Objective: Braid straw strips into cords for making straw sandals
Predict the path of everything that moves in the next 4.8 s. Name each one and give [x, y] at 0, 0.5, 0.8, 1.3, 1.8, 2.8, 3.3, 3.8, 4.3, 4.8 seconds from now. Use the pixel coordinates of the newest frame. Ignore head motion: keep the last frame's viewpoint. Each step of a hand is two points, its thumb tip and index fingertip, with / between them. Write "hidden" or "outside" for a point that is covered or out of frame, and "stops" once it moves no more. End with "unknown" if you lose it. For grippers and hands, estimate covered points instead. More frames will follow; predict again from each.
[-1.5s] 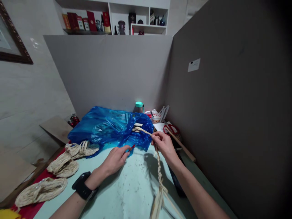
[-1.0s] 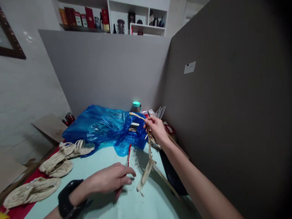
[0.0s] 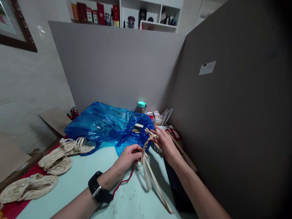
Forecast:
left hand: [144, 155]/[144, 155] [145, 153]/[142, 155] [145, 154]/[142, 157] [143, 155]/[143, 159] [145, 164]/[147, 169] [144, 155]/[146, 159] [144, 153]/[143, 157] [146, 152]/[143, 150] [144, 155]/[145, 163] [147, 159]/[147, 169]
right hand: [156, 129]/[153, 127] [144, 154]/[144, 160] [144, 156]/[146, 160] [144, 155]/[146, 162] [145, 154]/[148, 160] [145, 156]/[144, 162] [140, 168]/[137, 171] [143, 154]/[143, 161] [150, 149]/[147, 161] [148, 151]/[144, 159]

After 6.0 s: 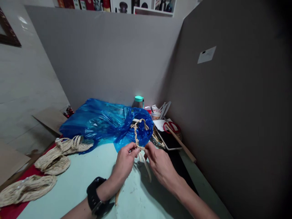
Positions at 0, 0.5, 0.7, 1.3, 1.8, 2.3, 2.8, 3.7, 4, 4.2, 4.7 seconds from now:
braided straw cord: [136, 140] [132, 141] [132, 141] [135, 140] [143, 140] [147, 138] [141, 140] [131, 140] [142, 140] [144, 142] [153, 140]
left hand: [142, 149]/[141, 153] [141, 147]/[138, 153] [141, 146]/[138, 150] [145, 149]/[141, 145] [138, 147]/[139, 154] [143, 150]/[144, 154] [141, 150]/[141, 158] [137, 145]/[136, 149] [142, 149]/[140, 156] [142, 152]/[140, 160] [146, 149]/[144, 157]
right hand: [145, 151]/[143, 152] [139, 159]/[137, 161] [139, 159]/[136, 156] [142, 150]/[139, 150] [143, 150]/[146, 154] [145, 147]/[148, 150] [143, 155]/[143, 152] [137, 161]/[137, 159] [143, 149]/[140, 149] [142, 150]/[140, 155] [149, 142]/[148, 147]

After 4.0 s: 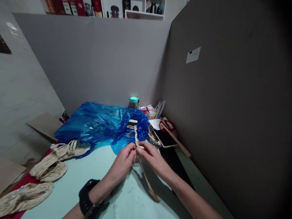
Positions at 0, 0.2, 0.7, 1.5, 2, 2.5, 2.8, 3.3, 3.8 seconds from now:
braided straw cord: [137, 140] [139, 141] [148, 139] [140, 141] [141, 139] [136, 141] [131, 142] [130, 141] [132, 139]
left hand: [138, 149]/[136, 156] [138, 152]/[136, 159] [141, 149]/[140, 156] [134, 148]/[137, 149] [139, 158]/[142, 158] [137, 152]/[138, 158] [132, 149]/[133, 155] [131, 150]/[133, 155] [136, 149]/[138, 153]
right hand: [138, 148]/[136, 149] [137, 149]/[136, 155] [144, 141]/[144, 146] [138, 148]/[141, 152] [140, 148]/[144, 151] [137, 151]/[140, 155] [136, 157]/[136, 157] [137, 157]/[134, 160] [135, 157]/[131, 159]

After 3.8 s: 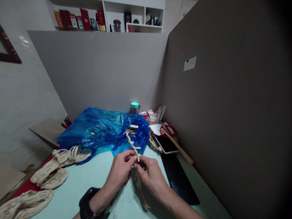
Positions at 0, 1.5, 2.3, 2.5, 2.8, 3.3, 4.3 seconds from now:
braided straw cord: [132, 145] [147, 144] [143, 144] [140, 145] [136, 146] [130, 146] [129, 143]
left hand: [136, 156]/[139, 159] [133, 157]/[139, 160] [140, 157]/[141, 163] [140, 157]/[140, 158] [138, 157]/[138, 158] [136, 154]/[136, 158] [137, 151]/[135, 154]
right hand: [136, 163]/[132, 166] [140, 152]/[142, 154] [141, 154]/[147, 156] [138, 157]/[143, 158] [137, 158]/[140, 155] [136, 159]/[138, 161] [140, 159]/[138, 154]

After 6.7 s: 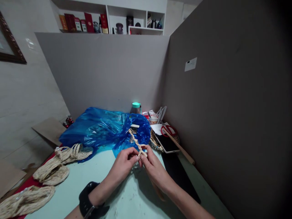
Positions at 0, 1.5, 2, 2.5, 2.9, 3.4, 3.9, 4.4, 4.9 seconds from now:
braided straw cord: [138, 144] [141, 143] [143, 142] [141, 142] [139, 144] [136, 144] [140, 144] [149, 143] [152, 141]
left hand: [140, 156]/[141, 160] [139, 153]/[140, 154] [138, 154]/[140, 160] [140, 151]/[142, 152] [141, 155]/[143, 159] [139, 153]/[141, 156] [145, 155]/[142, 161] [149, 159]/[146, 166] [150, 159]/[148, 166]
right hand: [141, 154]/[139, 150] [141, 155]/[139, 159] [142, 151]/[139, 156] [140, 151]/[140, 159] [140, 154]/[140, 151] [137, 161]/[142, 144] [144, 148]/[140, 146] [143, 150]/[144, 150] [145, 149]/[145, 149]

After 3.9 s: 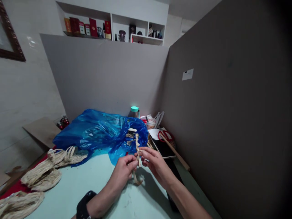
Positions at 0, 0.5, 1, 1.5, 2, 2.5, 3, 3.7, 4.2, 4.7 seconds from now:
braided straw cord: [138, 149] [147, 148] [150, 147] [156, 163] [163, 168] [128, 145] [133, 149] [135, 154] [137, 154] [137, 156]
red string: [127, 154] [127, 154] [127, 154] [127, 154] [127, 154] [127, 154] [131, 156] [134, 161] stops
left hand: [142, 160]/[139, 166] [146, 164]/[142, 171] [147, 164]/[144, 172] [141, 180]/[141, 193] outside [108, 171]/[110, 182] [108, 175]/[114, 180] [123, 191]/[122, 196] [120, 195]/[119, 197] [114, 195]/[119, 196]
right hand: [142, 153]/[137, 151] [141, 155]/[141, 155] [143, 154]/[142, 154] [164, 139]/[159, 143] [166, 138]/[165, 143] [141, 148]/[137, 146] [135, 160]/[136, 160] unknown

